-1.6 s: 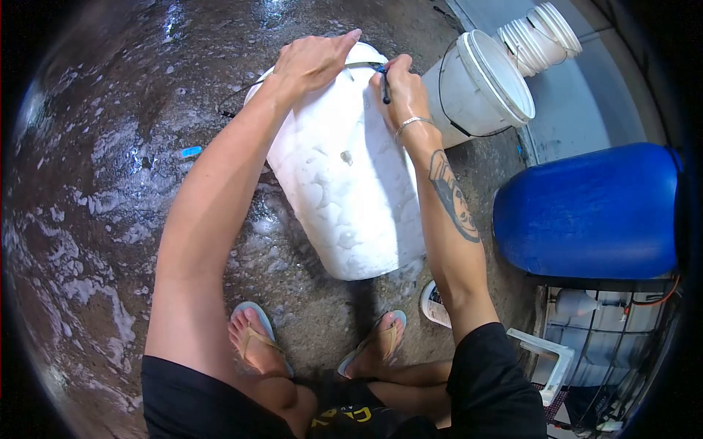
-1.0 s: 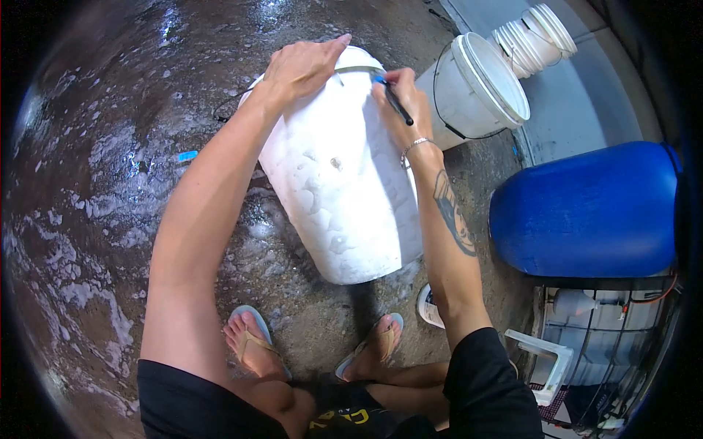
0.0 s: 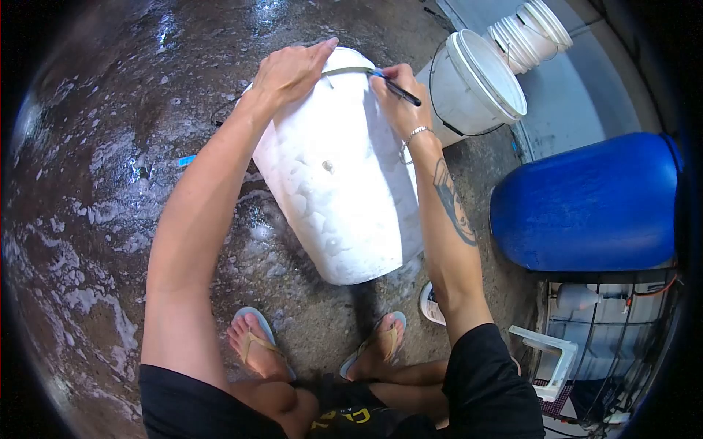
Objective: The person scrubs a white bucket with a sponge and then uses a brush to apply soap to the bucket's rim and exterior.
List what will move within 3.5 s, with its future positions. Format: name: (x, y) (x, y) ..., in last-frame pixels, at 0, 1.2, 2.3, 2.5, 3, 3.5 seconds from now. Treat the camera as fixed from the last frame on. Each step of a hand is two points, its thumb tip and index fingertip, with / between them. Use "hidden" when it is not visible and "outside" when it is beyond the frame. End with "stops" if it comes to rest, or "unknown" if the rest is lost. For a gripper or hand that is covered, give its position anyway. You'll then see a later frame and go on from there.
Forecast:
large soapy white bucket: (335, 173) (354, 173) (351, 187) (343, 189) (342, 183) (342, 182)
black detailing brush with blue collar: (395, 88) (455, 308) (394, 141) (343, 130) (392, 104) (391, 107)
left hand: (331, 47)/(322, 53) (326, 51)/(313, 61) (321, 66)/(307, 61) (311, 68)/(302, 64) (319, 67)/(311, 64) (315, 68)/(309, 60)
right hand: (375, 78)/(387, 75) (449, 307)/(449, 307) (374, 121)/(355, 122) (324, 120)/(314, 142) (369, 91)/(352, 100) (371, 90)/(357, 102)

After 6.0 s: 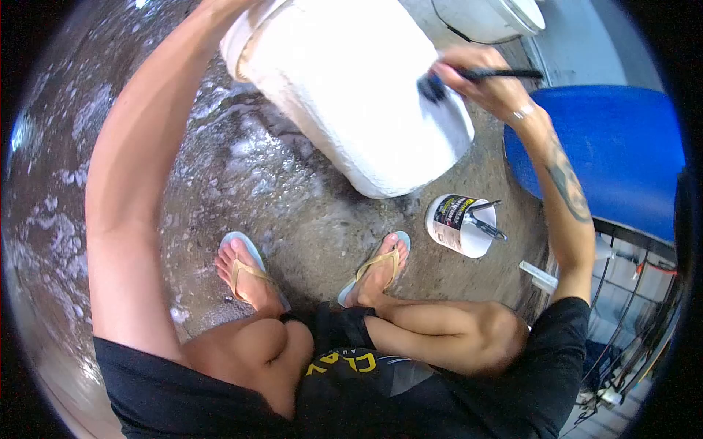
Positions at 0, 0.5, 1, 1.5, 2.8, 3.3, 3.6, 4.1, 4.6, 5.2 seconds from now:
large soapy white bucket: (351, 88) (362, 84) (366, 86) (368, 102) (347, 135) (348, 130) (341, 116) (336, 108) stops
black detailing brush with blue collar: (478, 75) (479, 106) (490, 84) (485, 72) (484, 141) (457, 41) (459, 220) (485, 112) (487, 80) (479, 134)
left hand: outside outside outside (352, 3)/outside (350, 35)/(288, 13) (340, 16)/outside outside outside outside outside
right hand: (438, 72)/(439, 69) (437, 99)/(432, 100) (453, 64)/(439, 68) (443, 55)/(429, 57) (464, 170)/(453, 155) (421, 55)/(408, 42) (436, 220)/(429, 228) (454, 108)/(451, 108) (455, 76)/(448, 69) (449, 127)/(446, 125)

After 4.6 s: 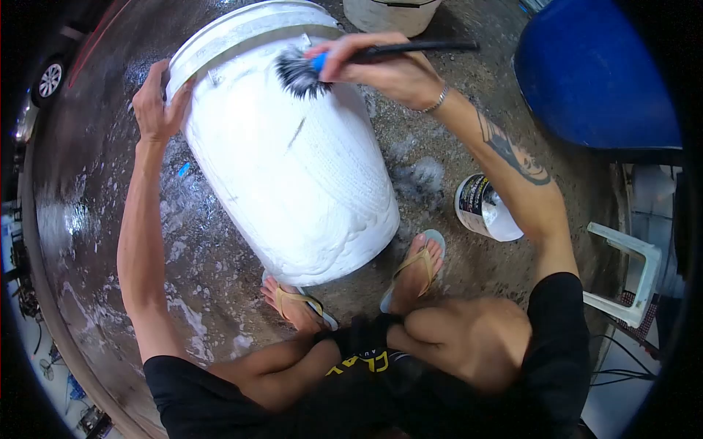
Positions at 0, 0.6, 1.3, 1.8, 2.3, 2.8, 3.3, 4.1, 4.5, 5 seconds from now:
large soapy white bucket: (288, 145) (283, 148) (284, 160) (280, 157) (293, 152) (295, 149) (298, 149) (308, 145) (307, 150) (295, 153)
black detailing brush with blue collar: (376, 52) (426, 108) (435, 103) (425, 202) (491, 32) (453, 24) (471, 25) (298, 201) (459, 94) (478, 61)
left hand: (187, 76)/(171, 60) (181, 90)/(163, 69) (173, 112)/(154, 79) (178, 103)/(161, 76) (214, 85)/(186, 53) (221, 84)/(192, 49) (222, 85)/(195, 50) (226, 84)/(199, 45) (224, 85)/(198, 45) (233, 81)/(203, 43)
right hand: (335, 73)/(323, 73) (385, 118)/(381, 118) (395, 99)/(391, 97) (395, 208)/(394, 204) (438, 32)/(447, 9) (384, 36)/(396, 17) (420, 25)/(432, 16) (265, 142)/(253, 129) (369, 68)/(415, 50) (397, 52)/(434, 33)

